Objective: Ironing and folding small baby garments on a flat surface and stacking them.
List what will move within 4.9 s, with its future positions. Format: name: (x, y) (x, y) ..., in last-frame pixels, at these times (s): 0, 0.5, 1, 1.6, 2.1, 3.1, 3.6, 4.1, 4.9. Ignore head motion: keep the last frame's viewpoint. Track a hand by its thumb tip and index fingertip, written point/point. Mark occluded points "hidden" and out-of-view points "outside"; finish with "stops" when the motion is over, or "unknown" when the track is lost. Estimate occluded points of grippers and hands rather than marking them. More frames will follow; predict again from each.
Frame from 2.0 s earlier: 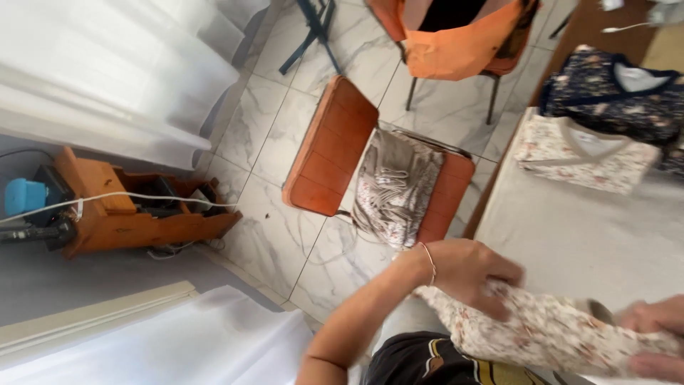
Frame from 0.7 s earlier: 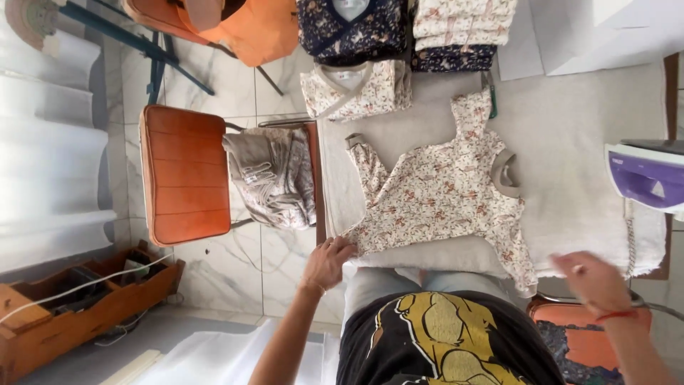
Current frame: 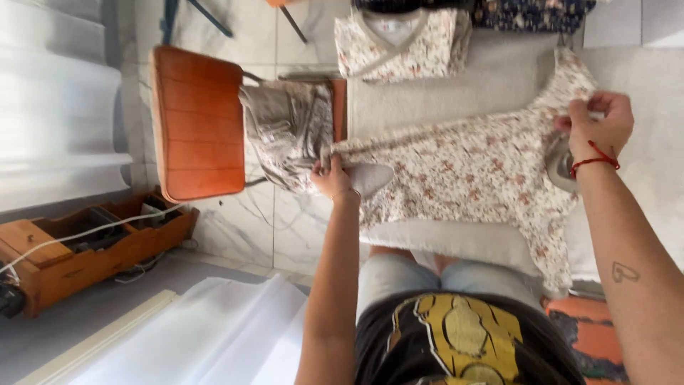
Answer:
cream floral baby romper: (470, 173) (463, 171) (447, 170) (433, 181) (433, 155) (452, 166) (431, 171) (427, 177) (438, 183)
purple and white iron: outside outside (518, 187) (459, 173) (416, 208) (351, 221) (471, 188) (465, 150) (370, 147)
left hand: (337, 154)/(324, 159) (357, 214)/(334, 213) (328, 209)/(322, 214) (318, 163)/(314, 161) (328, 215)/(322, 220) (327, 221)/(328, 207) (312, 208)/(316, 207) (316, 149)/(312, 160) (331, 162)/(324, 145)
right hand: (575, 100)/(593, 97) outside (523, 185)/(550, 183) (454, 178)/(484, 169) (429, 230)/(441, 211) (363, 242)/(389, 228) (471, 186)/(496, 187) (464, 153)/(493, 140) (381, 161)/(408, 150)

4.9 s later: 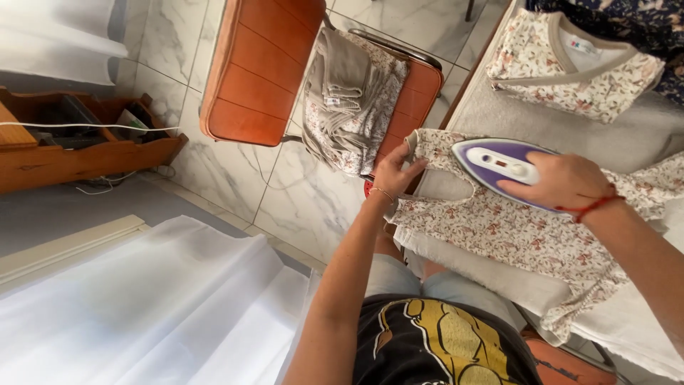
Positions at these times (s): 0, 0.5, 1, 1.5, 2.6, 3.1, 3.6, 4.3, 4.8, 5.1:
cream floral baby romper: (524, 219) (526, 220) (554, 211) (536, 205) (536, 201) (548, 220) (543, 218) (574, 227) outside (577, 249)
purple and white iron: (511, 171) (525, 171) (508, 228) (575, 267) (595, 265) outside outside outside stops
left hand: (426, 161)/(418, 137) (420, 161)/(408, 138) (423, 157)/(415, 139) (427, 155)/(418, 135) (420, 155)/(413, 137) (433, 148)/(434, 134) (457, 146)/(452, 133) (440, 161)/(429, 152) (463, 148)/(476, 171) (430, 227)/(427, 239)
right hand: (500, 185)/(533, 184) (516, 182)/(548, 177) (500, 225)/(515, 237) (599, 259)/(579, 276) (644, 278)/(606, 270) outside (681, 351)/(675, 347) outside unknown

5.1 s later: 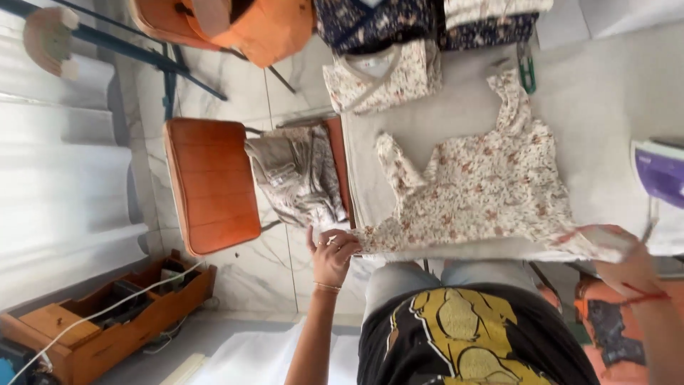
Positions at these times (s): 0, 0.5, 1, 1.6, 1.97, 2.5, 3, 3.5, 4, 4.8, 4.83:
cream floral baby romper: (481, 192) (477, 181) (478, 185) (482, 178) (478, 179) (463, 178) (459, 190) (457, 193) (452, 191) (467, 193) (467, 193)
left hand: (355, 240)/(357, 250) (360, 237)/(355, 238) (356, 236)/(348, 237) (469, 212)/(456, 203) (410, 188)/(422, 156) (355, 180)/(343, 182) (340, 187)/(345, 189) (342, 196)/(349, 198) (529, 230)/(513, 177) (462, 175)/(451, 171) (462, 174)/(452, 171)
right hand: (591, 257)/(588, 239) (564, 194)/(598, 219) (562, 190)/(584, 212) (543, 214)/(528, 203) (558, 186)/(549, 180) (532, 117)/(544, 110) (541, 174)/(536, 180) (546, 184)/(541, 192) (539, 198)/(521, 195) (528, 166)/(512, 160) (530, 166)/(512, 161)

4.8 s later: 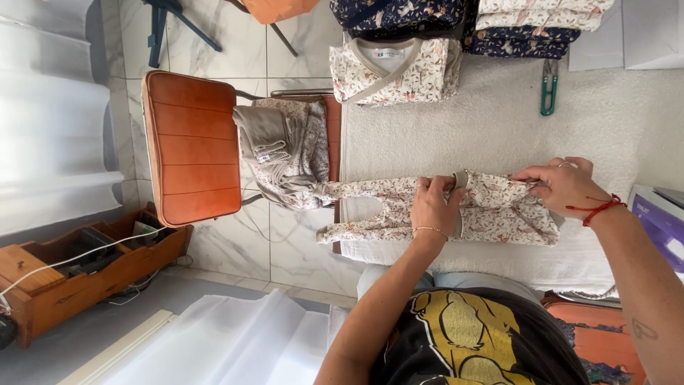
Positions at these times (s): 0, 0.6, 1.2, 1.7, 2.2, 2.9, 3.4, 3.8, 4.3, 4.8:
cream floral baby romper: (462, 209) (463, 211) (464, 209) (430, 211) (443, 207) (473, 212) (497, 212) (530, 210) (549, 196) (514, 181)
left hand: (461, 191)/(451, 185) (462, 202)/(459, 194) (448, 211)/(443, 188) (413, 213)/(396, 179) (322, 194)/(313, 186) (415, 194)/(417, 191) (427, 216)/(412, 205) (525, 235)/(532, 208) (544, 219)/(518, 207) (490, 213)/(499, 203)
right hand: (530, 190)/(513, 181) (528, 194)/(522, 186) (526, 174)/(527, 176) (443, 214)/(444, 188) (316, 232)/(317, 238) (477, 232)/(486, 219) (441, 213)/(447, 189) (548, 215)/(558, 191) (560, 202)/(552, 197) (558, 205)/(559, 207)

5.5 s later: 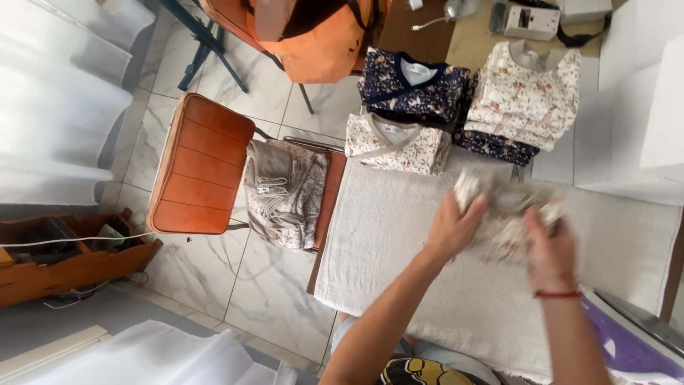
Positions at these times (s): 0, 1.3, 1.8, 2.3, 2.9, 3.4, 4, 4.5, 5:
cream floral baby romper: (507, 217) (519, 73) stops
bundle of beige baby pants: (271, 180) (271, 180) (271, 180) (271, 180) (260, 165) (249, 200) (371, 197) (365, 196) (398, 193)
left hand: (489, 195)/(466, 198) (432, 233)/(443, 215) (331, 262)/(340, 249) (276, 219)/(279, 217) (260, 171)/(254, 172) (237, 206)/(232, 210) (362, 220)/(366, 212) (399, 207)/(392, 204) (441, 209)/(435, 212)

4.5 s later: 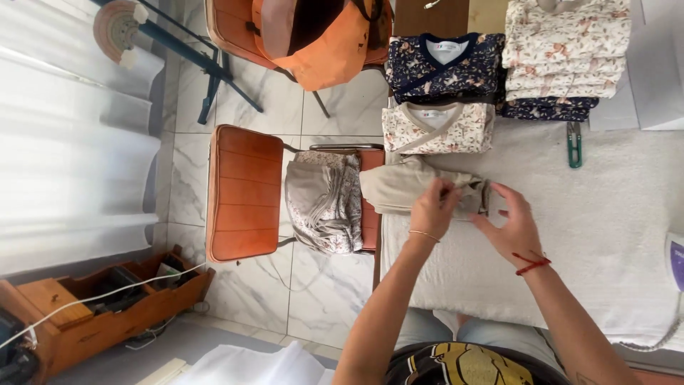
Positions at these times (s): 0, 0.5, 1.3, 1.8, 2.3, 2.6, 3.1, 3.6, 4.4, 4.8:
bundle of beige baby pants: (422, 189) (459, 179) stops
beige baby pants: hidden (567, 234) (674, 256) outside outside outside (541, 245) (543, 240) (549, 242) (549, 243)
left hand: (460, 194)/(451, 192) (536, 189)/(526, 192) outside/(683, 227) outside outside (614, 242)/(642, 255) (475, 276)/(475, 270) (515, 310)/(513, 288) (501, 305)/(506, 299) (493, 305)/(501, 297)
right hand: (471, 217)/(489, 185) (567, 221)/(578, 184) (681, 237)/(666, 219) outside outside outside (581, 324)/(569, 317) (518, 274)/(533, 265) (516, 281)/(513, 274) (512, 276)/(511, 277)

